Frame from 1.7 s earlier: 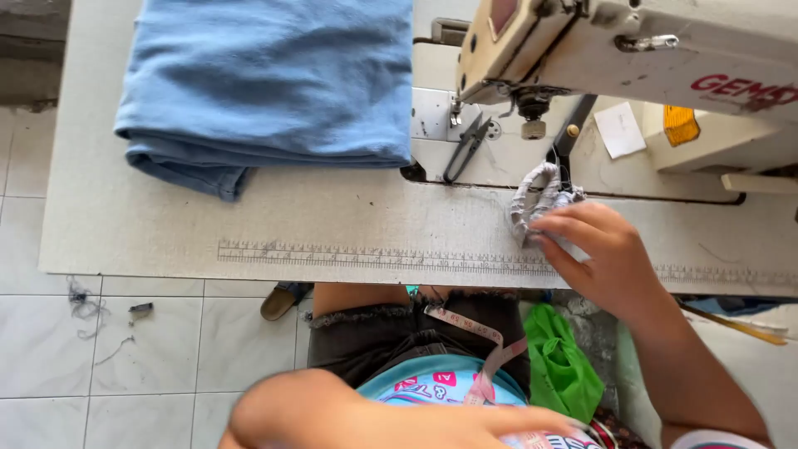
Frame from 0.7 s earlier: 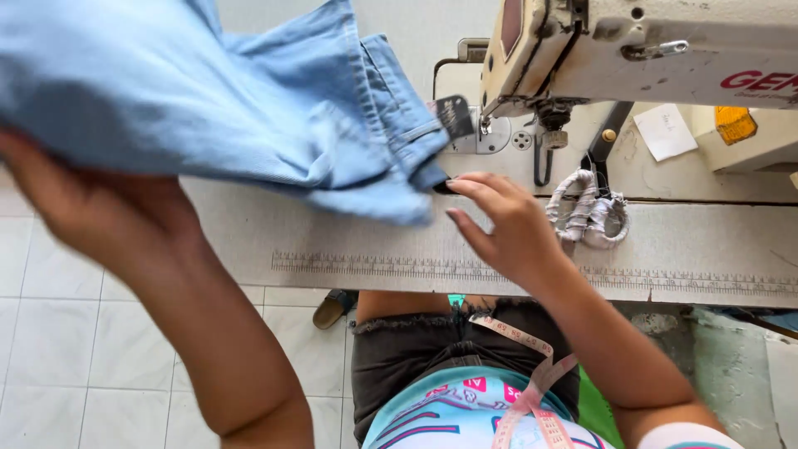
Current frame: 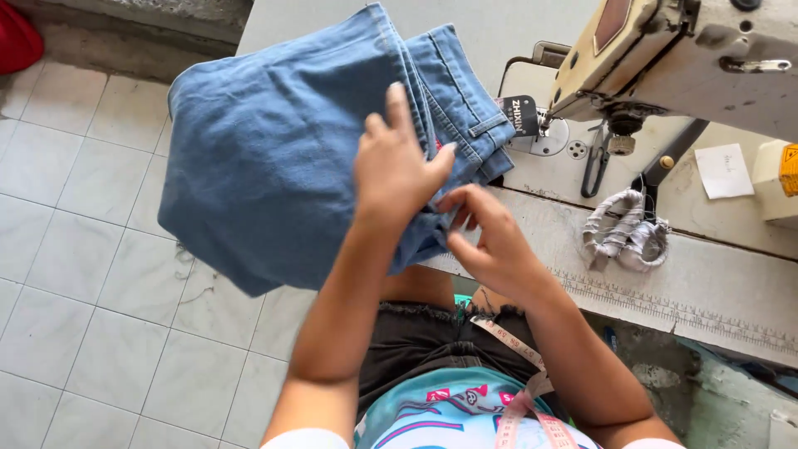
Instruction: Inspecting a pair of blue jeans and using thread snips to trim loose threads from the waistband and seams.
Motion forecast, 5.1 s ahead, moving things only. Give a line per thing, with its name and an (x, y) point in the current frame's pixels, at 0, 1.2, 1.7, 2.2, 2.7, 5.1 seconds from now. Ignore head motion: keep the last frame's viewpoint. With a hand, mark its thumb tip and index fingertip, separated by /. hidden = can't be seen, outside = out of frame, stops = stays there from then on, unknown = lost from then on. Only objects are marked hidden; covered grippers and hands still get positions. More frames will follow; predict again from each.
light blue jeans: (318, 156) (321, 165) (276, 182) (134, 279) (366, 167) hidden
left hand: (451, 145)/(393, 86) (310, 202)/(278, 163) (303, 206)/(302, 183) outside (329, 26)/(318, 16) unknown
right hand: (457, 233)/(439, 213) (370, 157)/(348, 167) (375, 103)/(375, 66) (381, 278)/(370, 218) (492, 220)/(498, 195) outside

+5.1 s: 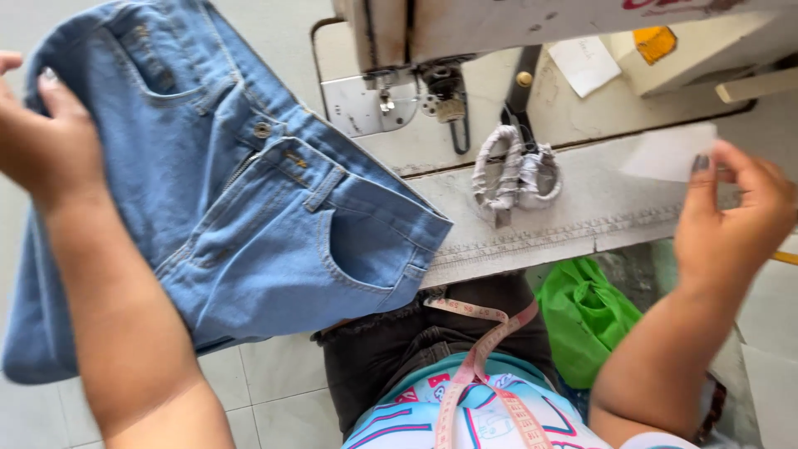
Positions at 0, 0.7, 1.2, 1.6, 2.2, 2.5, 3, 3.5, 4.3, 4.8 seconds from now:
light blue jeans: hidden (207, 216) (323, 352) outside (444, 397) (472, 363) (478, 431) outside (286, 309) (329, 292)
small black thread snips: (459, 127) (459, 127) (459, 127) (459, 127) (459, 127) (449, 95) (382, 347) outside (90, 149) (205, 185)
white paper note with a slanted edge: (671, 153) (723, 161) stops
right hand: (708, 164)/(724, 144) (358, 236)/(360, 158) (628, 402)/(576, 355) outside/(703, 445) (551, 395)/(572, 363) (583, 369)/(565, 295) outside (479, 390)/(473, 386) (418, 292)/(393, 263) (437, 224)/(439, 223)

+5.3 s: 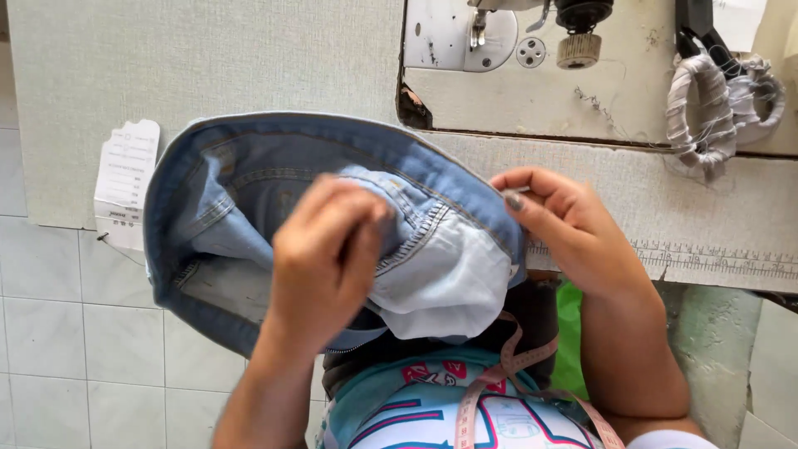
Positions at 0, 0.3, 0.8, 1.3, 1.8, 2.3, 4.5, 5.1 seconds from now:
light blue jeans: (330, 218) (349, 233) (323, 227) (327, 223) (366, 219) (381, 218) hidden (464, 248)
small black thread snips: (326, 118) (363, 143) (455, 215) (471, 217) (545, 227) (554, 236) hidden (492, 208)
left hand: (373, 211)/(382, 220) (401, 149)/(378, 105) (457, 251)/(460, 206) (483, 222)/(477, 197) (492, 220)/(485, 197) (493, 230)/(487, 204) unknown
right hand: (508, 202)/(486, 193) (502, 244)/(506, 218) (503, 223)/(502, 207) (506, 223)/(503, 209) (512, 224)/(504, 211) (513, 227)/(505, 220) outside outside

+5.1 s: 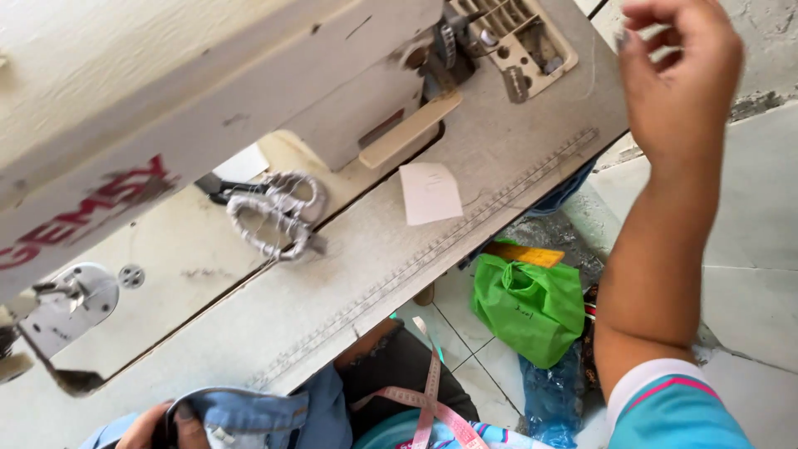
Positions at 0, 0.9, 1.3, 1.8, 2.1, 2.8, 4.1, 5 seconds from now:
light blue jeans: (243, 422) outside outside outside outside outside outside outside
small black thread snips: (168, 427) outside outside outside outside outside outside outside
left hand: (185, 399)/(182, 406) outside outside outside outside outside outside outside
right hand: (629, 34)/(624, 14) (195, 434)/(200, 438) outside outside/(200, 448) outside outside (139, 440)/(150, 425) (153, 429)/(148, 411)

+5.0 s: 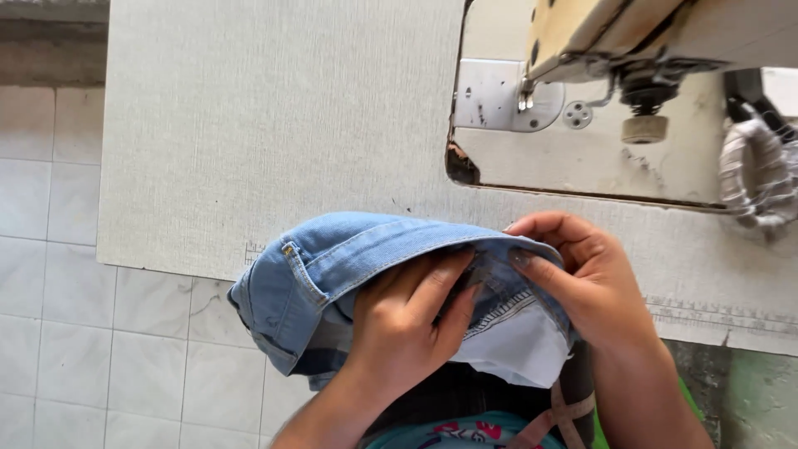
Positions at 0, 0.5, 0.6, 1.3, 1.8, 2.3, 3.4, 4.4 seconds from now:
light blue jeans: (380, 281) (383, 300) (380, 302) (417, 281) (395, 257) (386, 266) (383, 262) (396, 269)
small black thread snips: (456, 289) (440, 304) (419, 360) (429, 190) (452, 277) (459, 278) (465, 277) (476, 275)
left hand: (470, 283)/(467, 251) (441, 295)/(446, 271) (423, 340)/(426, 311) (434, 199)/(441, 171) (475, 286)/(477, 251) (474, 277)/(471, 253) (470, 276)/(465, 259) (481, 278)/(473, 258)
right hand: (519, 256)/(511, 236) (503, 289)/(507, 281) (523, 316)/(533, 311) (529, 258)/(505, 256) (536, 251)/(511, 250) (518, 270)/(518, 280) (525, 260)/(512, 263) (519, 267)/(509, 271)

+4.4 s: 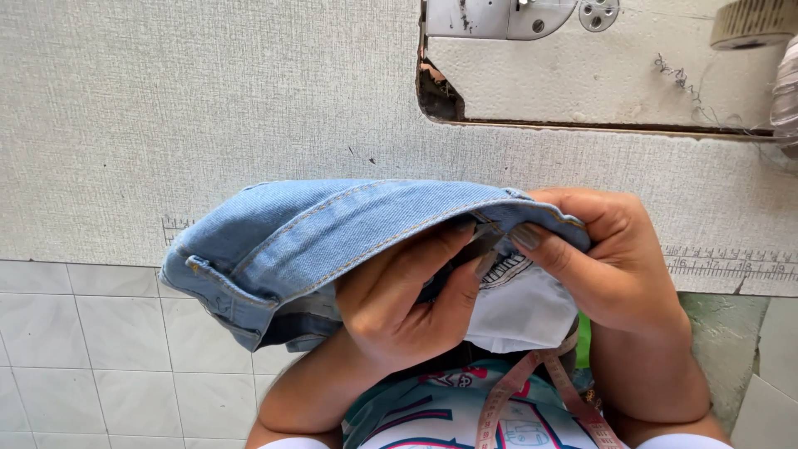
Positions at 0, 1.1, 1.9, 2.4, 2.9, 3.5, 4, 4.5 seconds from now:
small black thread snips: (468, 256) (461, 259) (476, 252) (481, 251) (480, 252) (485, 256) (506, 258) (435, 114)
left hand: (474, 258)/(463, 233) (479, 258)/(461, 228) (485, 254)/(463, 227) (489, 255)/(468, 229) (489, 255)/(470, 228) (495, 261)/(472, 231) (514, 269)/(492, 241) (422, 136)/(425, 78)
right hand: (520, 233)/(506, 237) (539, 219)/(514, 214) (531, 216)/(518, 223) (532, 217)/(512, 221) (530, 217)/(514, 224) (529, 217)/(511, 217) (531, 219)/(510, 216) (503, 183)/(503, 154)

